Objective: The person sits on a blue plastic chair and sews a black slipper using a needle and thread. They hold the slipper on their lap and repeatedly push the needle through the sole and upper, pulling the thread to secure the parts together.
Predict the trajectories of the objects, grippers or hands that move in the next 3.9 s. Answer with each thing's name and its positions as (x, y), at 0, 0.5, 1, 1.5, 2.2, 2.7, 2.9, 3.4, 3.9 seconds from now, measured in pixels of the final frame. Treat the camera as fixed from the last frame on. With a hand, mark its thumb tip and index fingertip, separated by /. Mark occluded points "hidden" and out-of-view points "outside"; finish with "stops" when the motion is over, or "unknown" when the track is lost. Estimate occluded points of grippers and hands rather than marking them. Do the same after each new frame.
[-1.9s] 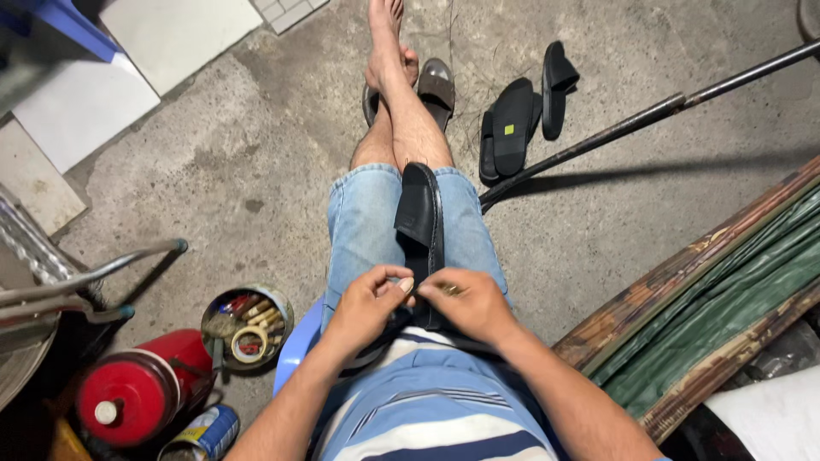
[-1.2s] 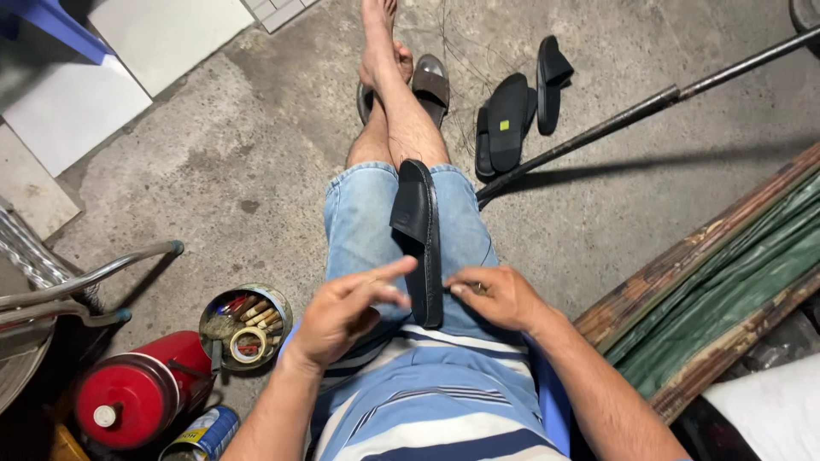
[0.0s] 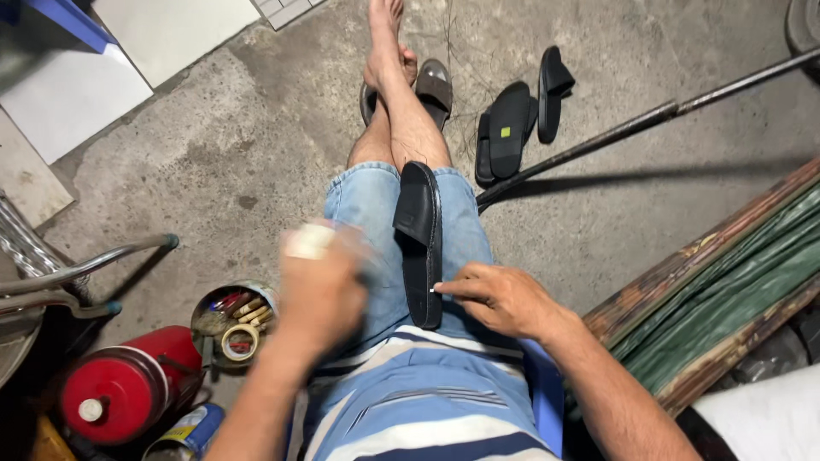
wooden-handled sewing needle (awl): (443, 291) (443, 294) (443, 295) (440, 292) (479, 288) (463, 297) (468, 274) (470, 286) (470, 289)
black sewing thread: (390, 279) (349, 268) (345, 268) (345, 273) (340, 279) (409, 302) (421, 275) (446, 279) (442, 285)
left hand: (349, 272)/(367, 248) (434, 303)/(432, 300) (430, 308)/(431, 306) (419, 288)/(425, 277) (430, 302)/(443, 272) (414, 316)/(413, 278) (410, 277)/(411, 273) (410, 308)/(417, 312) (421, 295)/(428, 283)
right hand: (458, 299)/(439, 288) (462, 306)/(440, 295) (451, 303)/(442, 295) (451, 300)/(440, 289) (454, 292)/(454, 287) (442, 301)/(430, 291) (440, 275)/(439, 266) (451, 286)/(450, 280) (452, 287)/(447, 285)

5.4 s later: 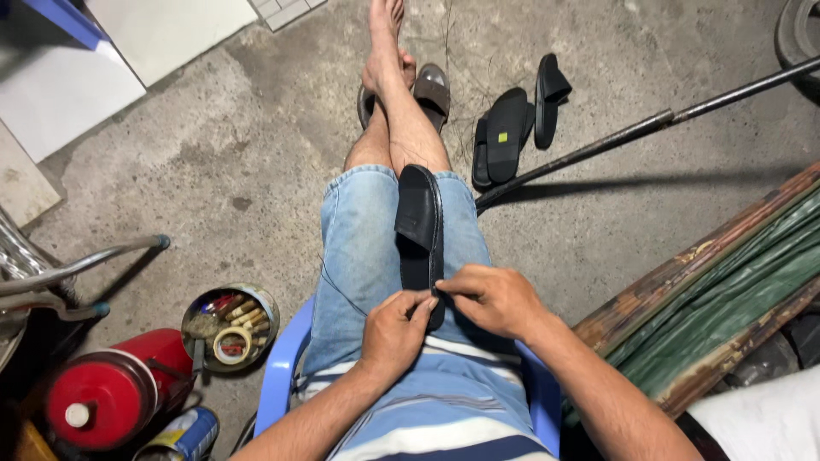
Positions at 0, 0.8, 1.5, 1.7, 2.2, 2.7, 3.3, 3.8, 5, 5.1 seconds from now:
black slipper: (420, 242) (425, 243) (423, 249) (424, 251) (421, 254) (421, 254) (432, 255) stops
wooden-handled sewing needle (awl): (439, 291) (438, 291) (480, 293) (473, 304) (426, 320) (607, 250) (482, 311) (475, 313) (448, 305) (449, 304)
black sewing thread: (341, 288) (340, 286) (445, 294) (339, 295) (409, 322) (486, 308) (453, 315) (449, 303) (341, 304) (341, 304)
left hand: (431, 300)/(432, 297) (417, 296)/(424, 277) (427, 323)/(432, 283) (429, 321)/(425, 296) (408, 322)/(411, 325) (398, 335)/(403, 339) (433, 321)/(429, 285) (444, 341)/(456, 305) (436, 315)/(434, 309) (436, 314)/(435, 310)
right hand: (454, 298)/(438, 287) (449, 299)/(438, 289) (454, 294)/(455, 288) (451, 310)/(456, 315) (418, 323)/(412, 314) (596, 239)/(614, 211) (457, 318)/(454, 311) (452, 323)/(463, 319) (478, 314)/(445, 301) (475, 316)/(446, 301)

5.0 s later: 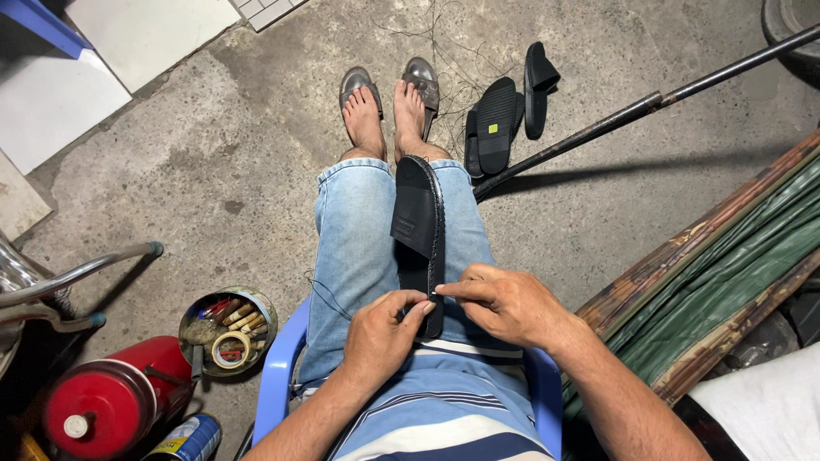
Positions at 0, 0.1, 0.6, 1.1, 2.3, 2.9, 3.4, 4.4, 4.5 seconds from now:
wooden-handled sewing needle (awl): (439, 295) (440, 294) (438, 295) (437, 293) (431, 294) (479, 287) (440, 293) (470, 296) (476, 300)
black sewing thread: (332, 300) (331, 300) (333, 299) (333, 303) (325, 305) (442, 294) (407, 297) (435, 294) (402, 288)
left hand: (428, 305)/(426, 300) (427, 305)/(427, 301) (428, 302)/(432, 299) (433, 305)/(437, 301) (419, 302)/(424, 282) (427, 314)/(432, 276) (406, 292)/(406, 268) (415, 304)/(422, 289) (416, 305)/(421, 278)
right hand: (469, 303)/(436, 291) (467, 304)/(437, 291) (465, 309)/(437, 287) (451, 305)/(441, 297) (443, 308)/(432, 295) (451, 290)/(450, 285) (419, 296)/(418, 294) (444, 298)/(441, 295) (451, 304)/(452, 303)

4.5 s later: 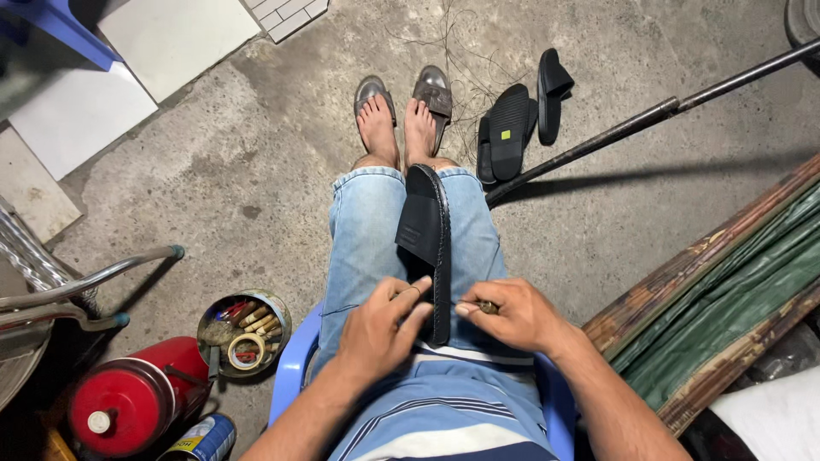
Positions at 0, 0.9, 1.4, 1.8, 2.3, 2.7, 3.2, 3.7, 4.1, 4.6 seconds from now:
wooden-handled sewing needle (awl): (486, 306) (442, 296) (438, 293) (441, 292) (442, 297) (487, 295) (481, 292) (536, 275) (470, 297) (478, 295)
black sewing thread: (413, 293) (345, 289) (344, 292) (336, 286) (335, 297) (340, 295) (449, 294) (478, 303) (447, 291) (447, 292)
left hand: (426, 310)/(432, 283) (431, 309)/(430, 302) (437, 304)/(439, 302) (415, 328)/(414, 324) (426, 305)/(445, 276) (421, 301)/(442, 277) (419, 320)/(419, 289) (406, 293)/(413, 296) (413, 326)/(428, 335) (422, 304)/(433, 285)
right hand: (461, 310)/(462, 309) (467, 306)/(447, 295) (453, 301)/(441, 291) (459, 305)/(447, 295) (456, 310)/(443, 294) (458, 301)/(457, 289) (458, 288)/(464, 309) (524, 240)/(543, 240) (452, 298)/(455, 295) (452, 294)/(452, 292)

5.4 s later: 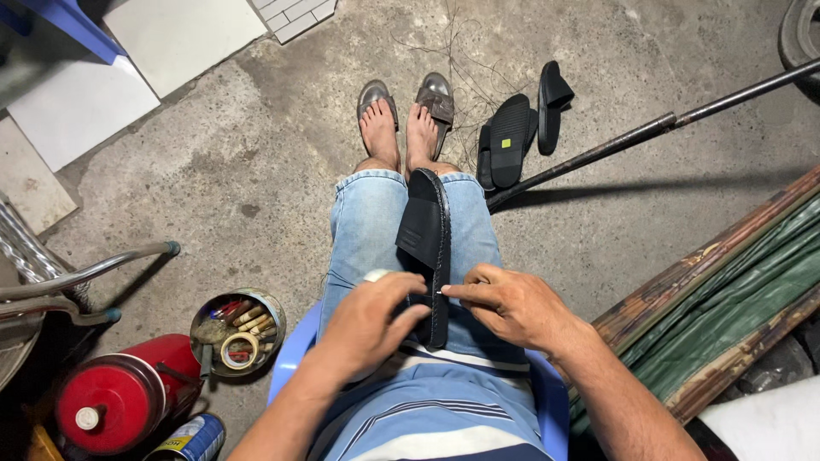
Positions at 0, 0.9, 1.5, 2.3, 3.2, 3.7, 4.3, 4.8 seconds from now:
wooden-handled sewing needle (awl): (447, 293) (443, 289) (447, 294) (480, 315) (480, 295) (462, 298) (438, 297) (463, 295)
black sewing thread: (422, 295) (340, 286) (341, 292) (337, 293) (338, 291) (411, 303) (416, 300) (460, 274)
left hand: (423, 308)/(429, 290) (421, 310)/(421, 308) (431, 301)/(452, 276) (437, 294)/(440, 282) (429, 289)/(433, 282) (418, 321)/(417, 279) (420, 302)/(410, 265) (408, 304)/(417, 292)
right hand: (464, 303)/(449, 293) (459, 300)/(450, 293) (466, 313)/(451, 296) (463, 332)/(468, 330) (451, 294)/(451, 291) (442, 298)/(428, 299) (425, 304)/(422, 295) (479, 264)/(479, 236)

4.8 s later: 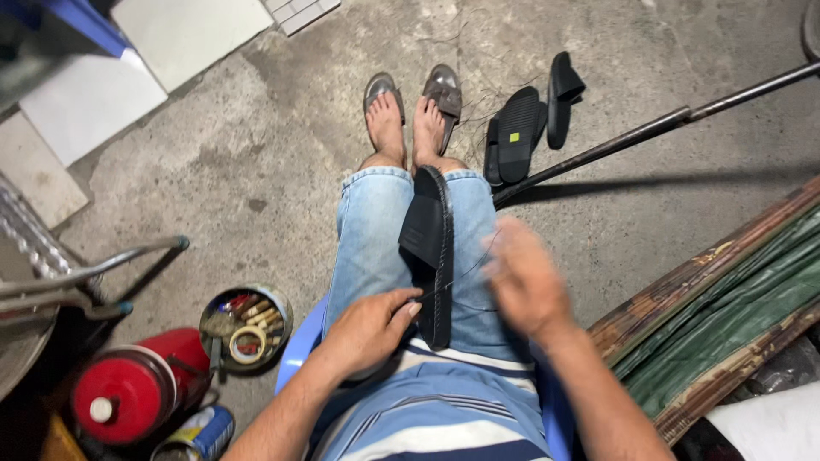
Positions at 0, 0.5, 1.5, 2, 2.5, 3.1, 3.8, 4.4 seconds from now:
wooden-handled sewing needle (awl): (468, 296) (491, 294) (449, 289) (450, 286) (452, 284) hidden hidden (494, 292)
black sewing thread: (465, 275) (451, 295) (416, 290) (354, 287) (432, 287) (352, 291) (476, 283) (460, 292)
left hand: (413, 305)/(422, 293) (427, 313)/(419, 279) (382, 295)/(405, 271) (449, 298)/(450, 293) (433, 307)/(436, 304) (442, 301)/(454, 275) (441, 283)/(461, 263) (447, 308)/(429, 273)
right hand: (485, 265)/(485, 237) (464, 298)/(455, 287) (466, 297)/(449, 287) (477, 305)/(459, 295) (467, 300)/(457, 290) (463, 297)/(453, 286) (527, 308)/(498, 287) (476, 290)/(477, 301)

